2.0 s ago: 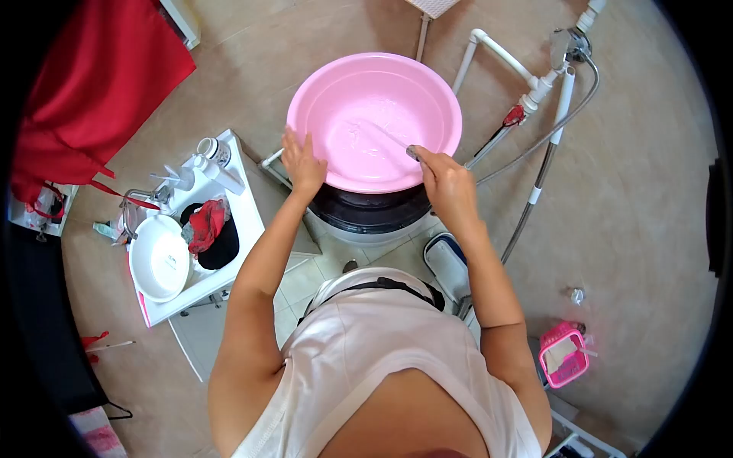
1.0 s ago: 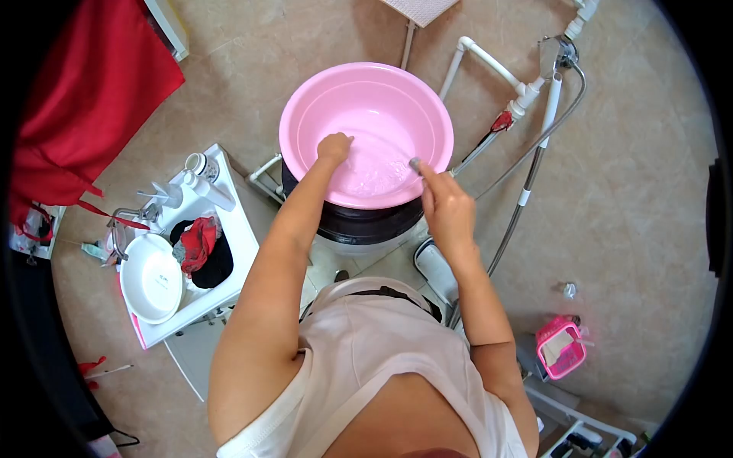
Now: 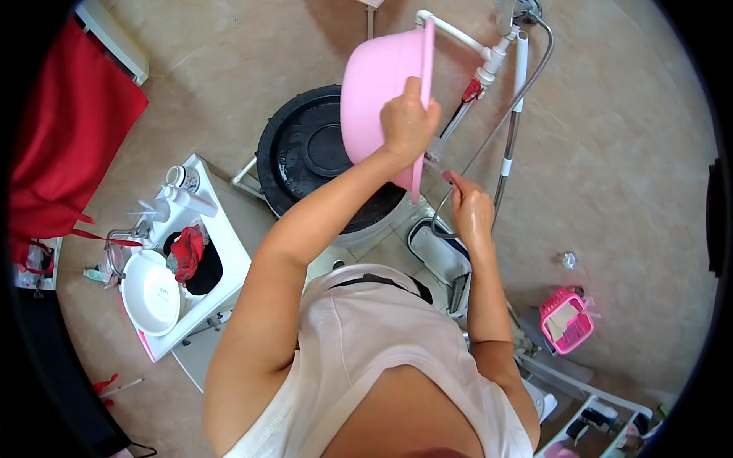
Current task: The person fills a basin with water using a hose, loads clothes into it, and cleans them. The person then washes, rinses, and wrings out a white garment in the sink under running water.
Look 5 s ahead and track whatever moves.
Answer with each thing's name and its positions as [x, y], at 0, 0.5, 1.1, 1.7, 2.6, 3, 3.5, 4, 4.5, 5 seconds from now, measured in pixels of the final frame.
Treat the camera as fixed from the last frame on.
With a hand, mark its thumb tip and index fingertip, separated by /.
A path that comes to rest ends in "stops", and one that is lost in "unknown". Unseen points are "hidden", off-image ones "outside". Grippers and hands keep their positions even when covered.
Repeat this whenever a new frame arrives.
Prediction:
pink plastic basin: [384, 105] [374, 108] [328, 133] stops
flexible metal shower hose: [475, 157] [479, 156] [445, 132] [410, 131] [442, 128] [456, 133] [470, 146] [457, 143] [433, 130] [409, 120]
red and pale floral clothes bunch: [188, 251] [188, 251] [188, 251] [188, 241] [114, 256] [78, 220] [200, 68] [310, 132] [281, 138] [281, 138]
left hand: [431, 100]/[419, 91] [339, 103]/[327, 97] [249, 197]/[250, 202] [193, 252]/[168, 240] [94, 263]/[85, 259] unknown
right hand: [458, 189]/[454, 177] [471, 171]/[468, 157] [348, 163]/[338, 153] [334, 178]/[327, 166] [355, 175]/[348, 162] [355, 175]/[347, 164] [357, 178]/[349, 168] [355, 173]/[345, 160] [334, 169]/[331, 159] [333, 170]/[328, 159]

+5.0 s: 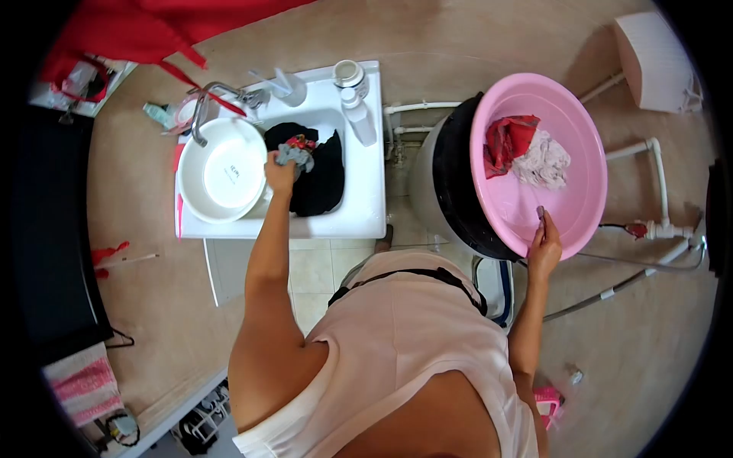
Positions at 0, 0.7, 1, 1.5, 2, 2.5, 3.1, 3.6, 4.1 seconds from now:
flexible metal shower hose: [624, 260] [626, 268] [617, 268] [617, 266] [621, 274] [622, 278] [617, 272] [628, 264] [626, 265]
small grey garment: [294, 158] [544, 194] [544, 194] [544, 194] [544, 194] [544, 194] hidden hidden hidden
large black garment: [321, 181] [321, 181] [322, 179] [311, 183] [358, 175] [594, 159] [549, 170] stops
multicoloured patterned garment: [301, 142] [301, 142] [301, 142] [301, 142] [301, 142] [301, 142] [301, 142] [300, 150] [311, 168]
left hand: [291, 162]/[277, 151] [437, 160]/[432, 131] [326, 203]/[312, 171] [289, 176]/[279, 167] [226, 137]/[252, 81] [643, 157]/[613, 117] [311, 174]/[297, 165] [299, 158]/[282, 145] [311, 171]/[298, 157]

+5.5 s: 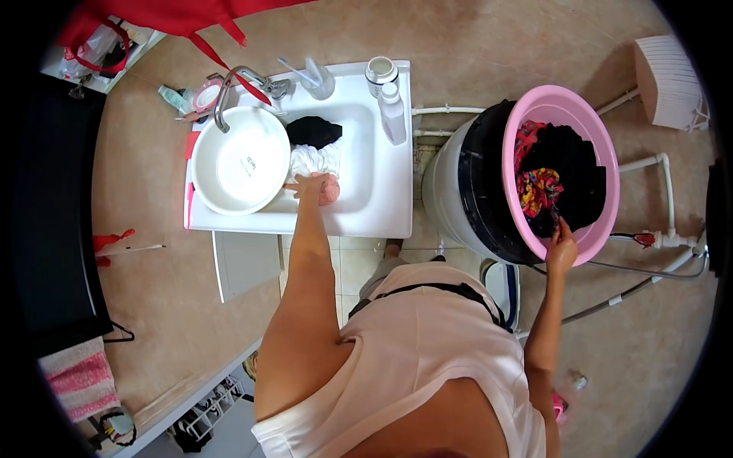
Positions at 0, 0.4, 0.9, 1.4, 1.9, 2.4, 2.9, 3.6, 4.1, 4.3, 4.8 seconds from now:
white garment bundled with pink cloth: [317, 172] [325, 165] [295, 148] [474, 107] [594, 152] [566, 151] stops
small off-white garment: hidden hidden hidden hidden [319, 167] [319, 167] [316, 157] [349, 165] [563, 163] [570, 180] [570, 180]
left hand: [326, 174]/[295, 176] [311, 163]/[307, 163] [240, 154]/[257, 142] [426, 19]/[477, 13] [619, 154]/[598, 139] [374, 163]/[373, 161] [327, 162]/[301, 151] [345, 169]/[339, 162] [578, 186]/[569, 158] [548, 175]/[540, 157] [332, 149]/[315, 136]

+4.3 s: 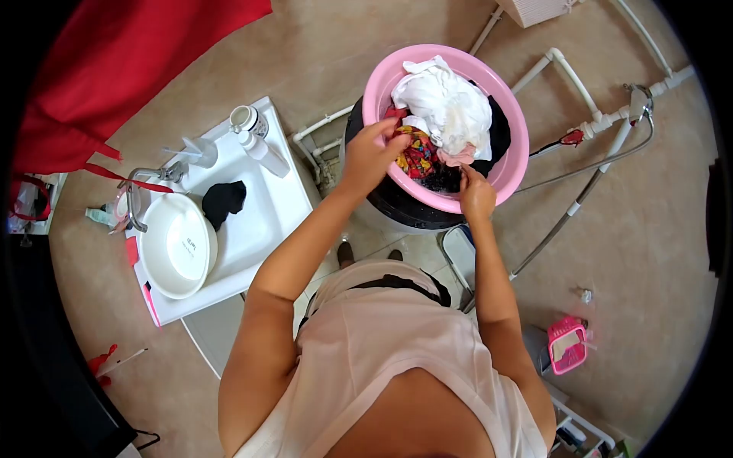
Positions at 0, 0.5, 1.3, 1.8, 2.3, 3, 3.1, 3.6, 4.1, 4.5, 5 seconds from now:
flexible metal shower hose: [573, 171] [547, 172] [546, 178] [557, 190] [563, 192] [560, 194] [555, 205] [496, 232] [446, 244] [429, 212] [443, 137]
smaller black garment: [223, 202] [222, 199] [236, 221] [197, 212] [471, 85] [440, 124] stops
left hand: [403, 139]/[392, 126] [237, 205]/[220, 200] [216, 223]/[214, 225] [163, 217]/[169, 202] [452, 49]/[433, 42] [492, 215]/[487, 195] [499, 212]/[499, 200] [487, 242]/[490, 252] [483, 202]/[478, 182] [524, 154]/[512, 136] [537, 36]/[518, 21]
right hand: [466, 175]/[466, 166] [463, 173]/[463, 165] [463, 173]/[464, 165] [464, 174]/[464, 168] [466, 175]/[467, 172] [491, 132]/[486, 126] [491, 122]/[482, 118] [492, 119]/[488, 118] [481, 128]/[482, 126] [477, 135]/[474, 135] [474, 123]/[469, 122]

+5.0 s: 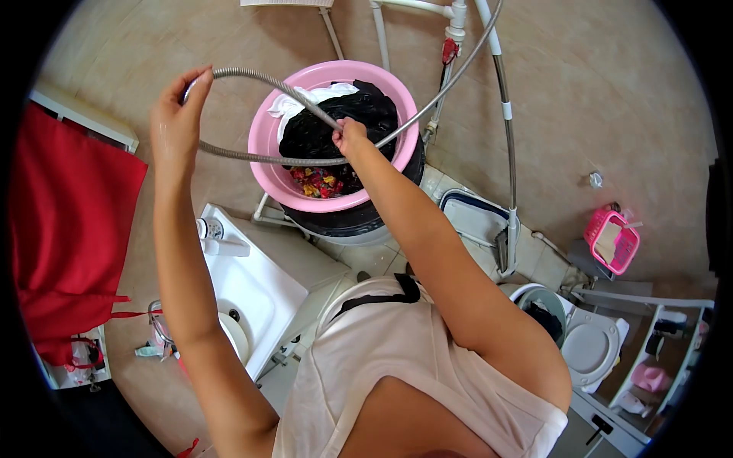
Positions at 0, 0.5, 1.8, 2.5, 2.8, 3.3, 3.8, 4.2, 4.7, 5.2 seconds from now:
flexible metal shower hose: [286, 161] [317, 192] [346, 194] [391, 149] [399, 147] [394, 141] [394, 106] [401, 87] stops
white garment bundled with pink cloth: [302, 101] [302, 101] [302, 101] [302, 101] [302, 101] [302, 101] [302, 101] [321, 118] [320, 127] [325, 125]
smaller black garment: [323, 135] [323, 135] [323, 135] [323, 135] [323, 135] [325, 148] [321, 162] [316, 162] [317, 170] [335, 174]
left hand: [207, 74]/[208, 70] [254, 127]/[253, 123] [317, 180]/[314, 175] [305, 166]/[296, 149] [333, 195]/[331, 193] [336, 194]/[337, 187] [328, 173]/[325, 167] [353, 164]/[343, 159] [358, 166]/[347, 159] [321, 127]/[305, 109]
right hand: [342, 118]/[338, 121] [365, 129]/[362, 137] [372, 145]/[376, 140] [349, 163]/[342, 157] [349, 188]/[348, 188] [339, 155]/[348, 135] [342, 170]/[340, 156] [346, 128]/[353, 122] [337, 146]/[328, 136] [349, 123]/[357, 116]

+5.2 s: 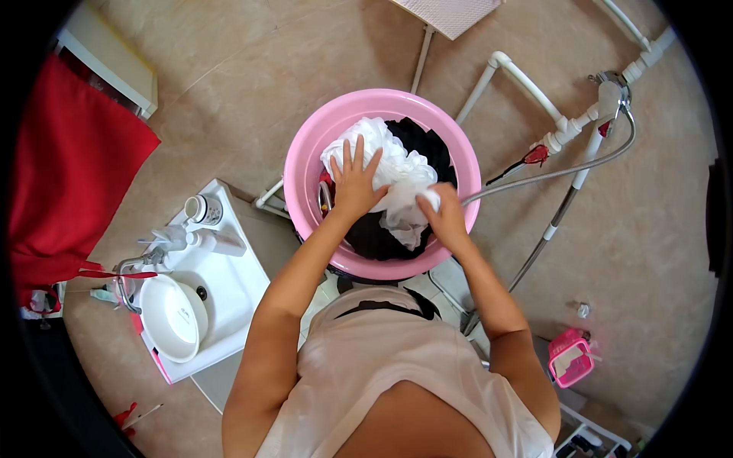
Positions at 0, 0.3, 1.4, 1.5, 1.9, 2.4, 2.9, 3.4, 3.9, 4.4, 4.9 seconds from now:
white garment bundled with pink cloth: [384, 169] [374, 167] [388, 194] [388, 193] [395, 189] [400, 182] [393, 123] [327, 189] [208, 303] [182, 337] [151, 340]
left hand: [384, 180]/[377, 153] [373, 185]/[373, 176] [402, 182]/[388, 159] [396, 183]/[383, 164] [392, 164]/[382, 167] [393, 159]/[379, 162] [339, 148]/[358, 136] [266, 205]/[292, 180] [175, 307]/[183, 294] [160, 339]/[167, 332] [135, 330]/[140, 332]
right hand: [419, 200]/[429, 192] [380, 175]/[390, 156] [406, 182]/[395, 175] [407, 185]/[399, 178] [397, 163]/[402, 164] [404, 152]/[409, 157] [437, 86]/[426, 72] [323, 189]/[305, 169] [195, 338]/[179, 313] [160, 326]/[150, 310] [162, 276]/[154, 266]

